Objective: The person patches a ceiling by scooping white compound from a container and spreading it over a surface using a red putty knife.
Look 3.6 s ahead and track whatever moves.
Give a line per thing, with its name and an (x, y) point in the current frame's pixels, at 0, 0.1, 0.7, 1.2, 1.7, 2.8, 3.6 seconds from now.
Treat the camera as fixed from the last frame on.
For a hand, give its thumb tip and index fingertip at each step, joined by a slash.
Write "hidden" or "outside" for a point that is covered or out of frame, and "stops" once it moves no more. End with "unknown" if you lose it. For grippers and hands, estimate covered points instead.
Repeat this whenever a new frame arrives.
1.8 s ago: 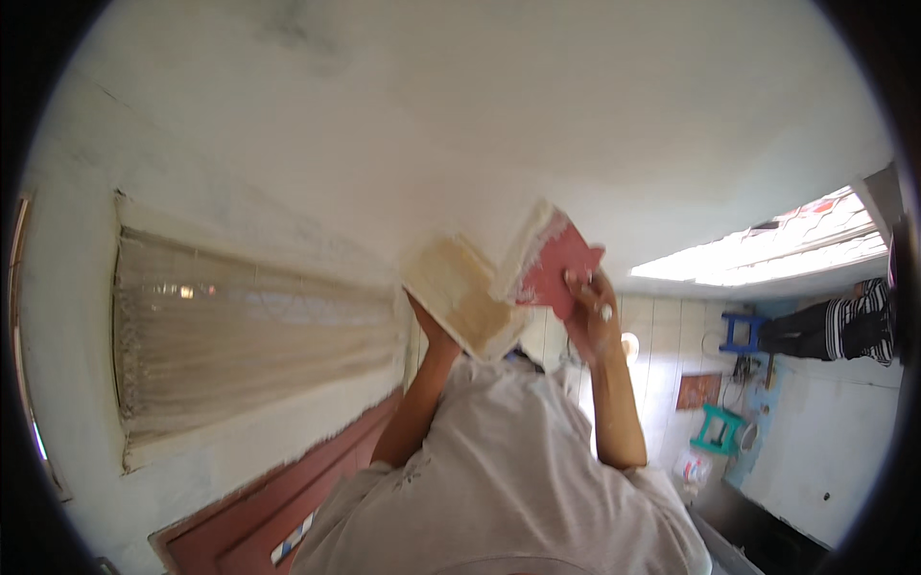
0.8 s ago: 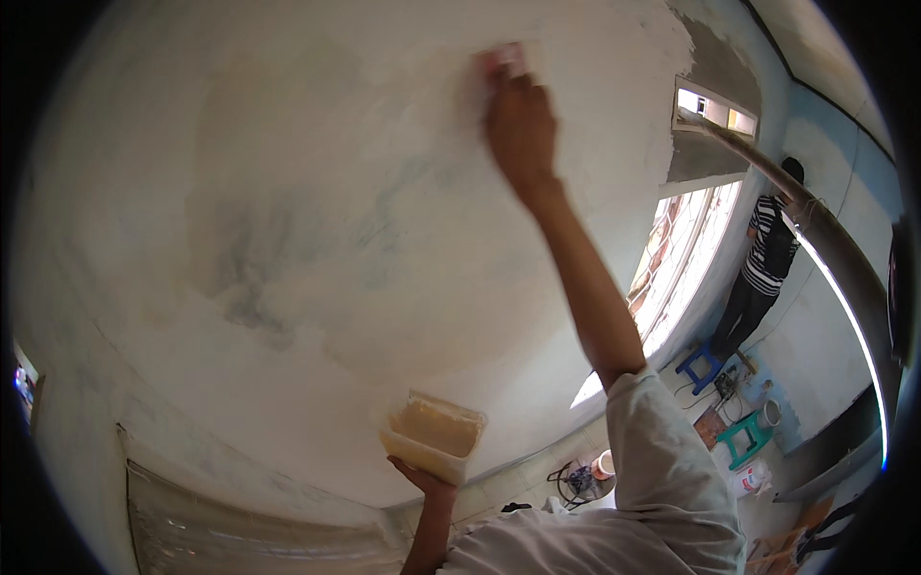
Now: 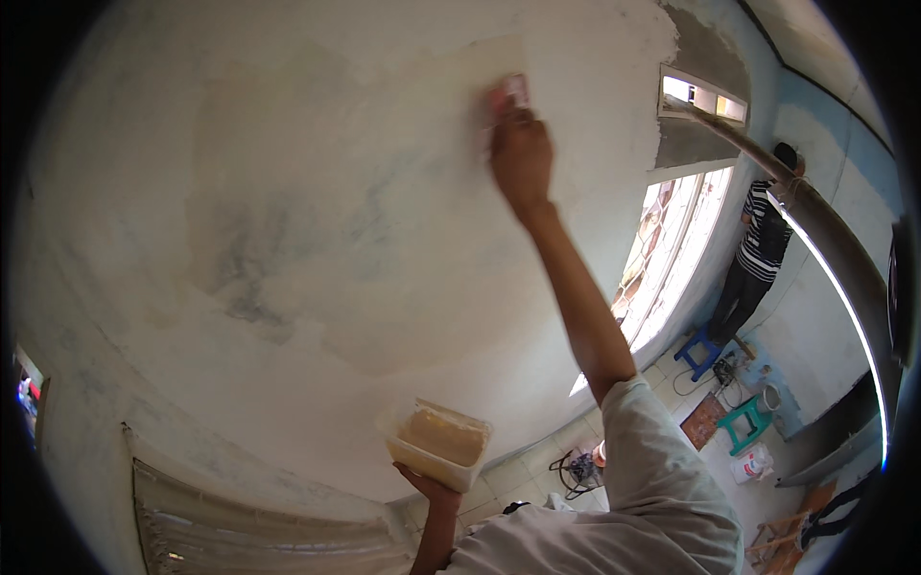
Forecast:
plastic container of white compound: (439, 443) (436, 445) (440, 439) (436, 441) (433, 443) (427, 454) (418, 455)
red putty knife: (508, 101) (415, 128) (565, 84) (304, 192) (495, 40) (288, 276) (273, 315)
right hand: (501, 129)/(503, 103) (418, 174)/(418, 133) (563, 89)/(561, 93) (335, 228)/(315, 195) (495, 69)/(496, 47) (333, 291)/(308, 262) (319, 318)/(291, 296)

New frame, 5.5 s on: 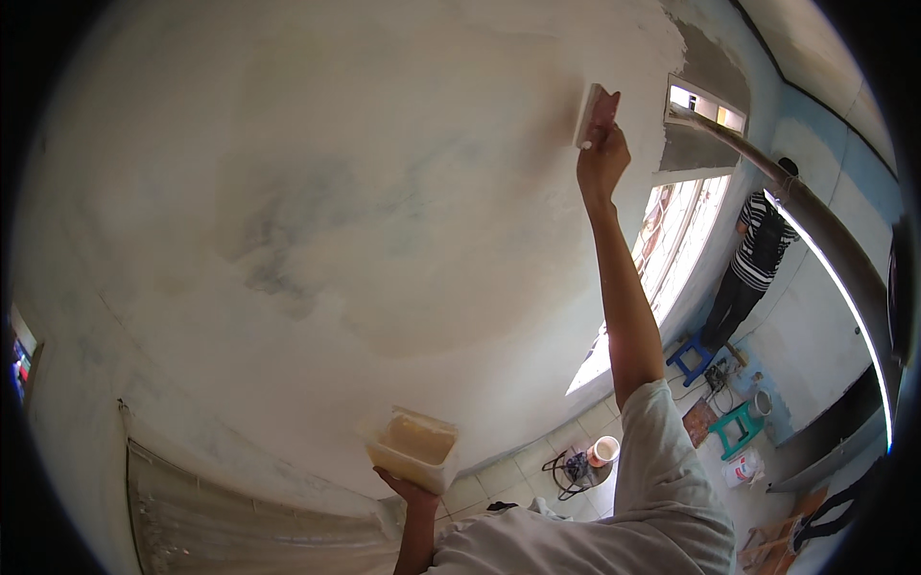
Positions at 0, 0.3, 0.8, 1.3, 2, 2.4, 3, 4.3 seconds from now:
plastic container of white compound: (416, 448) (409, 453) (416, 456) (399, 468) (423, 478) (443, 470) (395, 495) (377, 497)
red putty knife: (596, 115) (332, 200) (563, 150) (307, 373) (447, 436) (467, 412) (437, 447) (345, 309)
left hand: (375, 467)/(396, 439) (369, 475)/(389, 445) (376, 477)/(399, 450) (366, 490)/(384, 464) (379, 485)/(394, 458) (398, 478)/(415, 448) (373, 521)/(378, 492) (358, 525)/(363, 496)
right hand: (599, 128)/(594, 127) (370, 241)/(357, 207) (556, 185)/(551, 167) (345, 392)/(326, 375) (465, 435)/(460, 419) (488, 409)/(485, 395) (457, 421)/(446, 428) (382, 306)/(385, 306)

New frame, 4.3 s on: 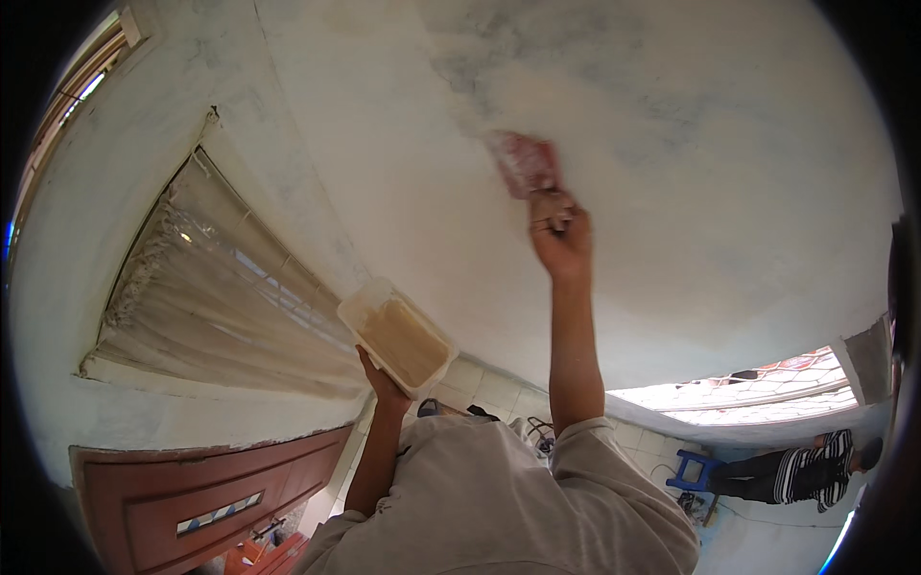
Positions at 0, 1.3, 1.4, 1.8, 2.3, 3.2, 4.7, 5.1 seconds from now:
plastic container of white compound: (397, 338) (405, 335) (406, 334) (410, 330) (411, 331) (415, 337) (468, 393) (473, 390)
red putty knife: (527, 164) (593, 170) (639, 204) (535, 171) (476, 228) (596, 208) (488, 385) (488, 384)
right hand: (563, 193)/(566, 195) (607, 218)/(610, 217) (625, 248)/(628, 242) (554, 208)/(555, 205) (509, 249)/(505, 250) (622, 241)/(621, 240) (506, 408)/(507, 382) (502, 399)/(504, 380)

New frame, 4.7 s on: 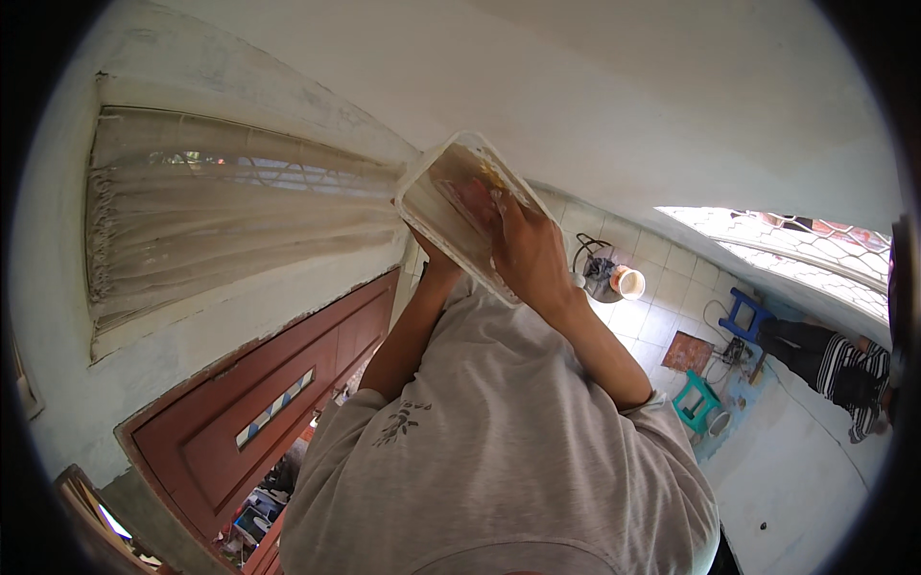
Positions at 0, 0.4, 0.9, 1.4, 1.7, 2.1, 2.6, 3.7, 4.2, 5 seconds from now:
plastic container of white compound: (468, 213) (472, 209) (449, 192) (416, 163) (397, 154) (403, 138) (421, 138) (412, 144) (411, 149) (409, 153)
red putty knife: (472, 200) (472, 198) (517, 163) (473, 119) (409, 57) outside hidden outside outside outside
left hand: (470, 211)/(461, 178) (435, 207)/(453, 172) (429, 184)/(422, 155) (369, 169)/(385, 142) (343, 166)/(374, 132) (339, 150)/(378, 117) (358, 142)/(399, 116) (348, 154)/(388, 125) (349, 162)/(388, 134) (349, 167)/(388, 137)
right hand: (502, 228)/(498, 192) (495, 216)/(494, 190) (551, 161)/(549, 138) (508, 115)/(468, 109) (458, 50)/(411, 50) outside outside outside outside outside

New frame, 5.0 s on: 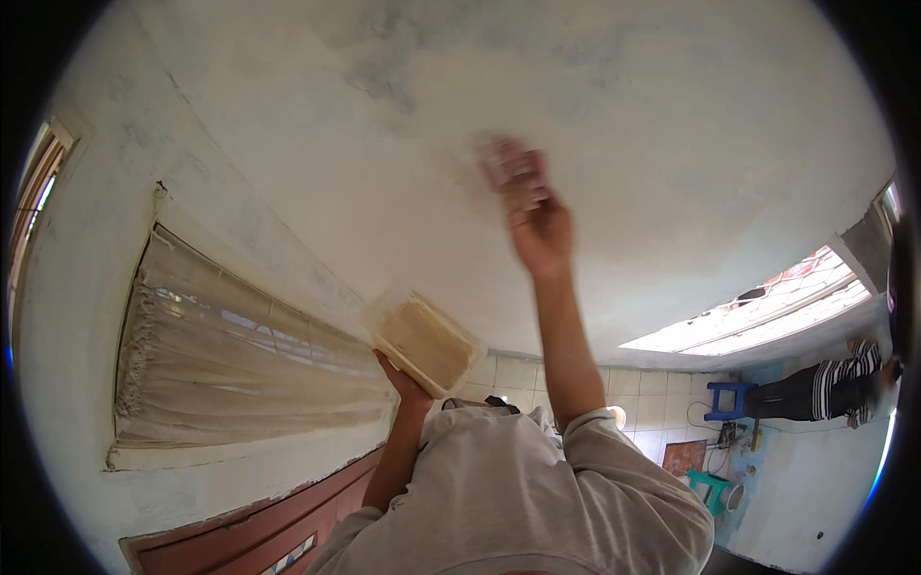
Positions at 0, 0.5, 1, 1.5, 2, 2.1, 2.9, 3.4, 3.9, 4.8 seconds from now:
plastic container of white compound: (424, 341) (428, 339) (431, 337) (422, 340) (413, 340) (411, 342) (406, 339) (415, 335) (410, 334) (406, 354)
red putty knife: (512, 167) (437, 209) (655, 167) (578, 108) (446, 122) (518, 85) (595, 71) (436, 84) (390, 194) (494, 176)
right hand: (546, 188)/(529, 161) (479, 215)/(461, 209) (659, 216)/(664, 198) (609, 151)/(609, 136) (485, 139)/(461, 109) (560, 118)/(555, 100) (605, 117)/(611, 96) (483, 93)/(458, 58) (431, 195)/(401, 178) (535, 195)/(509, 166)

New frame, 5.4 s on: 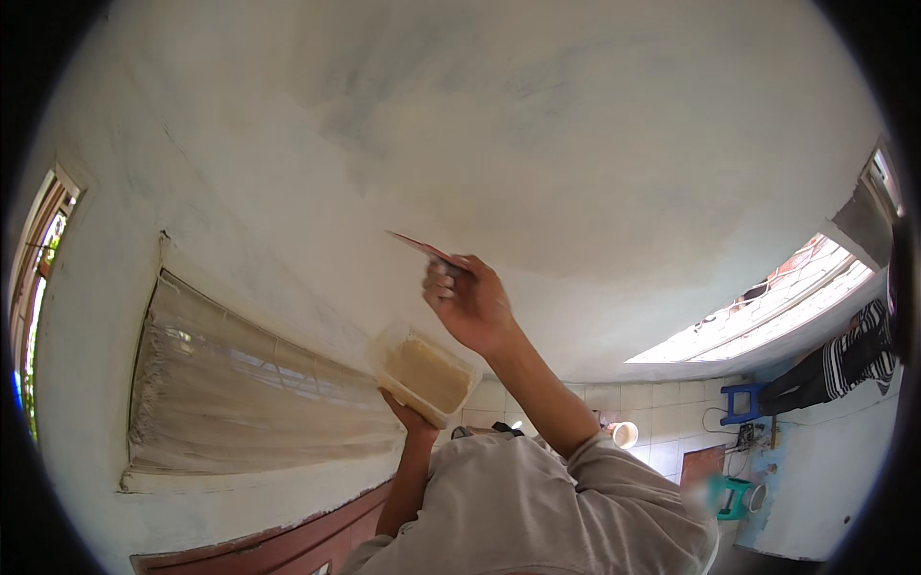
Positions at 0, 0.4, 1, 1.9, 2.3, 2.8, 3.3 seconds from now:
plastic container of white compound: (424, 375) (431, 369) (436, 367) (450, 377) (460, 377) (456, 395) (497, 405)
red putty knife: (429, 250) (666, 135) (634, 116) (649, 215) (476, 209) (617, 299) (560, 397)
left hand: (380, 389)/(406, 366) (387, 380)/(413, 355) (389, 382)/(415, 356) (400, 386)/(428, 360) (409, 392)/(437, 368) (400, 402)/(427, 373) (439, 392)/(467, 370)
right hand: (463, 252)/(443, 248) (689, 181)/(678, 145) (660, 152)/(665, 147) (664, 257)/(660, 239) (507, 223)/(474, 205) (655, 323)/(636, 304) (572, 422)/(577, 407)

